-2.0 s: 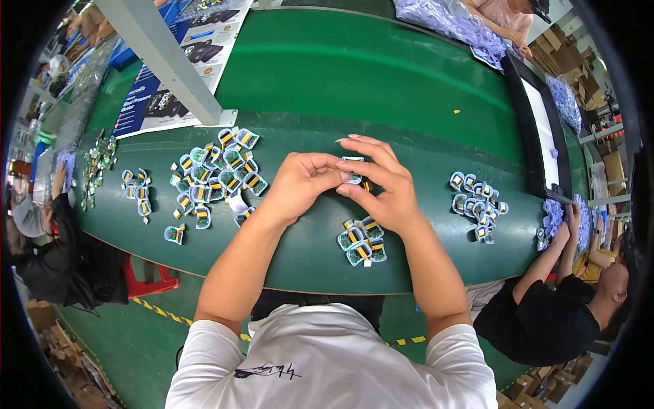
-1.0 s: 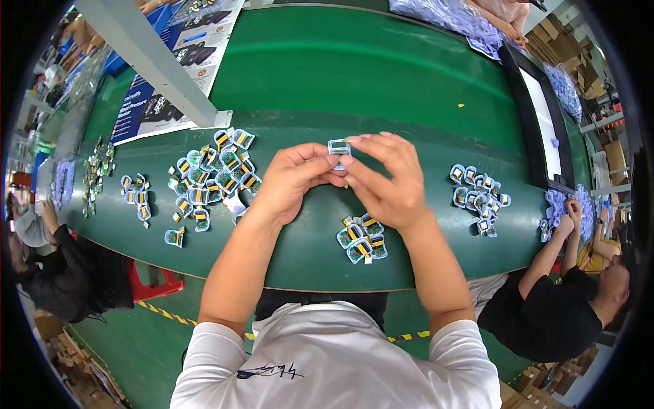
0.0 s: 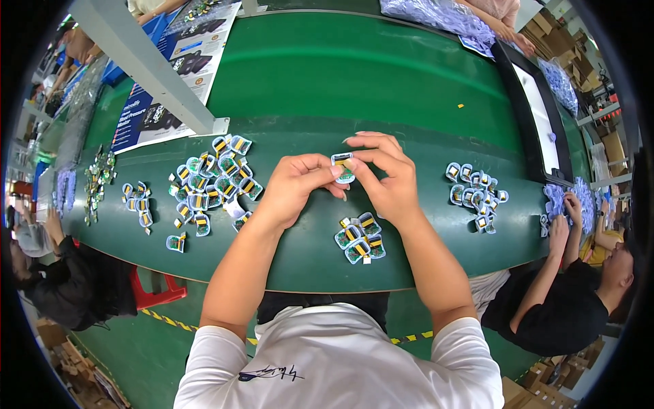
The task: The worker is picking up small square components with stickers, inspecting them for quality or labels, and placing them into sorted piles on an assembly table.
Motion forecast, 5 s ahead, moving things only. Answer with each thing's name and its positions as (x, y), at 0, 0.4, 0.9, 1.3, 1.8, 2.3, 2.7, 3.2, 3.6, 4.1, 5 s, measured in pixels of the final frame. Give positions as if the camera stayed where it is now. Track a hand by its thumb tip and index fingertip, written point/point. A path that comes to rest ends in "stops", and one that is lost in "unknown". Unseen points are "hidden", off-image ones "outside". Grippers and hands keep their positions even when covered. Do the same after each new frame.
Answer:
small pale blue square component with circuit board: (343, 168) (351, 174) (355, 178) (355, 178) (354, 177) (353, 179) (353, 182) (354, 179) (354, 180) (349, 172) (334, 152)
left hand: (335, 167)/(340, 174) (337, 170)/(343, 165) (339, 174)/(346, 169) (340, 176)/(347, 169) (337, 174)/(345, 168) (338, 177)/(343, 172) (336, 181)/(342, 176) (335, 178)/(341, 172) (334, 179)/(342, 173) (337, 174)/(340, 164) (329, 151)/(333, 142)
right hand: (354, 163)/(353, 155) (358, 167)/(357, 166) (358, 172)/(357, 169) (359, 171)/(358, 169) (359, 169)/(357, 167) (357, 170)/(357, 170) (355, 173)/(355, 173) (356, 171)/(356, 171) (357, 171)/(357, 171) (351, 169)/(353, 166) (399, 93)/(396, 87)

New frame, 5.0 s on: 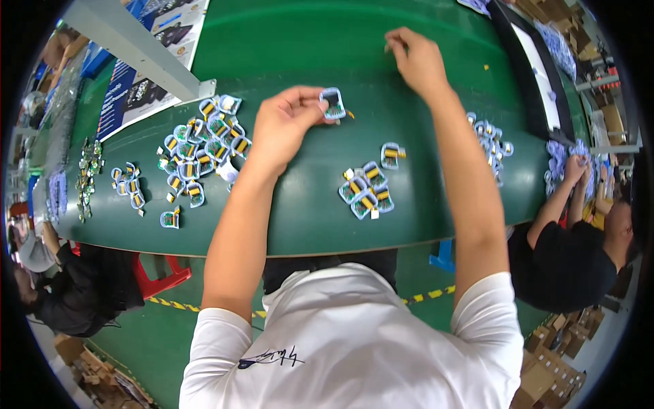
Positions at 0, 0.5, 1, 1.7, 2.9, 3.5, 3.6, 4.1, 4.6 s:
small pale blue square component with circuit board: (332, 103) (334, 94) (335, 100) (346, 119) (345, 117) (431, 107) (447, 116) stops
small pale blue square component with circuit board: (390, 155) (390, 155) (390, 155) (390, 155) (390, 155) (390, 155) (390, 155) (363, 123) (349, 108)
left hand: (326, 103)/(330, 93) (326, 93)/(328, 81) (324, 97)/(326, 85) (334, 114)/(342, 104) (336, 115)/(341, 106) (383, 152)/(382, 136) (391, 156)/(389, 140) (359, 122)/(360, 113) (343, 117)/(347, 114)
right hand: (396, 43)/(393, 38) (366, 84)/(372, 96) (352, 111)/(348, 100) (355, 120)/(354, 110) (351, 133)/(349, 117) (430, 119)/(436, 111) (443, 127)/(448, 119) (394, 110)/(393, 96) (359, 117)/(354, 101)

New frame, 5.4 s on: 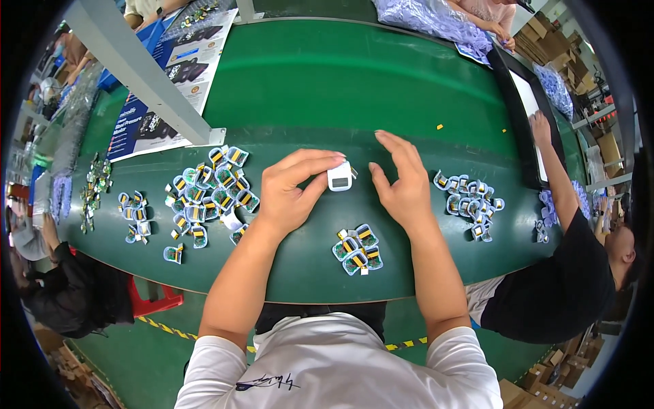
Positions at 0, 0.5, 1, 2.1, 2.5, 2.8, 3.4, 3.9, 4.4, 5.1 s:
small pale blue square component with circuit board: (339, 177) (341, 177) (341, 177) (341, 167) (343, 170) (341, 171) (349, 181) (358, 190) (358, 193) (334, 193)
left hand: (327, 173)/(339, 159) (330, 175)/(342, 161) (331, 175)/(343, 161) (339, 169)/(345, 173) (339, 171)/(345, 173) (338, 171)/(344, 172) (343, 179)/(348, 185) (339, 187)/(347, 180) (340, 190)/(346, 185) (323, 184)/(326, 176)
right hand: (375, 164)/(378, 146) (367, 169)/(369, 158) (365, 170)/(366, 161) (349, 186)/(347, 160) (347, 187)/(346, 163) (346, 188)/(342, 164) (359, 175)/(357, 167) (366, 183)/(364, 177) (362, 183)/(361, 179) (339, 190)/(342, 184)

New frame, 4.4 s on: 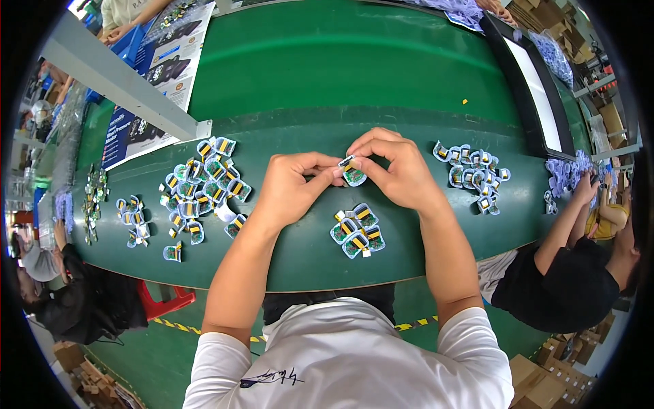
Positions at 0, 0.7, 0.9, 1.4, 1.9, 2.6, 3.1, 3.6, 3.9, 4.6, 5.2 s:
small pale blue square component with circuit board: (353, 172) (335, 175) (323, 147) (323, 144) hidden hidden (333, 173) (331, 164) (333, 165) (341, 160) (331, 146)
left hand: (334, 170)/(340, 165) (316, 166)/(319, 158) (307, 144)/(310, 135) (319, 133)/(321, 123) (317, 133)/(321, 124) (321, 125)/(324, 118) (328, 144)/(334, 137) (329, 150)/(334, 139) (331, 154)/(336, 143) (328, 154)/(333, 142) (326, 149)/(329, 136)
right hand: (357, 161)/(356, 157) (332, 170)/(334, 164) (349, 109)/(352, 106) (369, 93)/(365, 80) (352, 151)/(347, 129) (354, 155)/(344, 140) (350, 159)/(344, 148) (352, 153)/(349, 146) (352, 151)/(351, 142) (358, 147)/(344, 135) (343, 160)/(340, 143)

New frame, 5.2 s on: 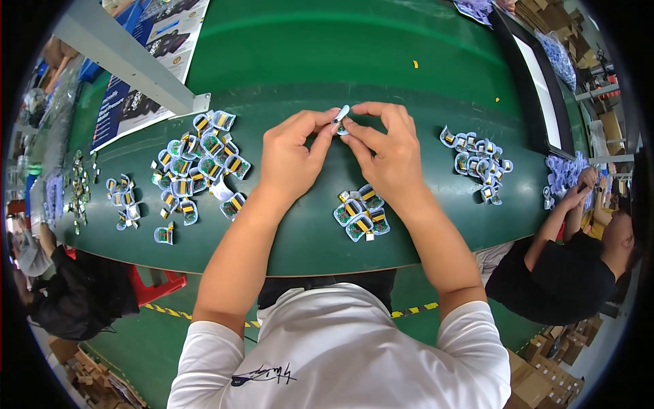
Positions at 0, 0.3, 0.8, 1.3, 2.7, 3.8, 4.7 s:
small pale blue square component with circuit board: (341, 121) (335, 110) (413, 127) (459, 142) stops
small pale blue square component with circuit board: (370, 198) (370, 198) (370, 198) (372, 195) (347, 133) (332, 121) (332, 126)
left hand: (332, 126)/(335, 113) (326, 120)/(328, 106) (357, 160)/(356, 148) (370, 187)/(362, 179) (329, 130)/(338, 118) (329, 126)/(334, 118) (330, 127)/(337, 129)
right hand: (349, 139)/(347, 120) (353, 130)/(344, 115) (412, 126)/(416, 116) (460, 131)/(463, 119) (373, 122)/(366, 103) (355, 136)/(353, 122) (345, 140)/(337, 120)

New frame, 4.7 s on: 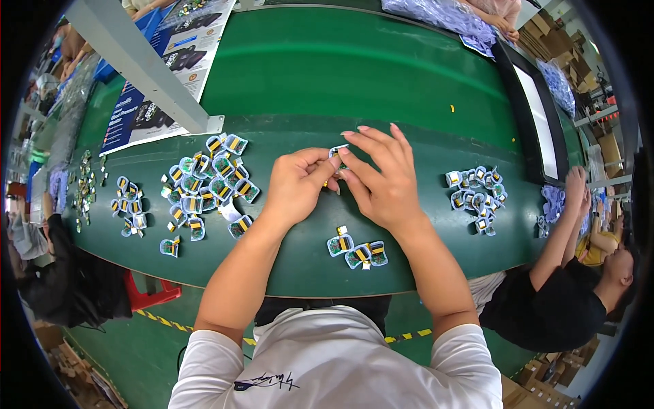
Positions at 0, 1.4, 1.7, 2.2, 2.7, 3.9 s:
small pale blue square component with circuit board: (339, 160) (361, 179) (351, 171) (341, 162) (341, 162) (350, 171)
left hand: (336, 159)/(343, 161) (345, 177)/(352, 167) (338, 172)/(342, 162) (334, 161)/(338, 154) (330, 157)/(334, 149) (343, 172)/(348, 161)
right hand: (350, 173)/(344, 154) (364, 171)/(362, 171) (361, 175)/(360, 166) (390, 125)/(387, 116) (334, 190)/(332, 177) (360, 170)/(363, 166)

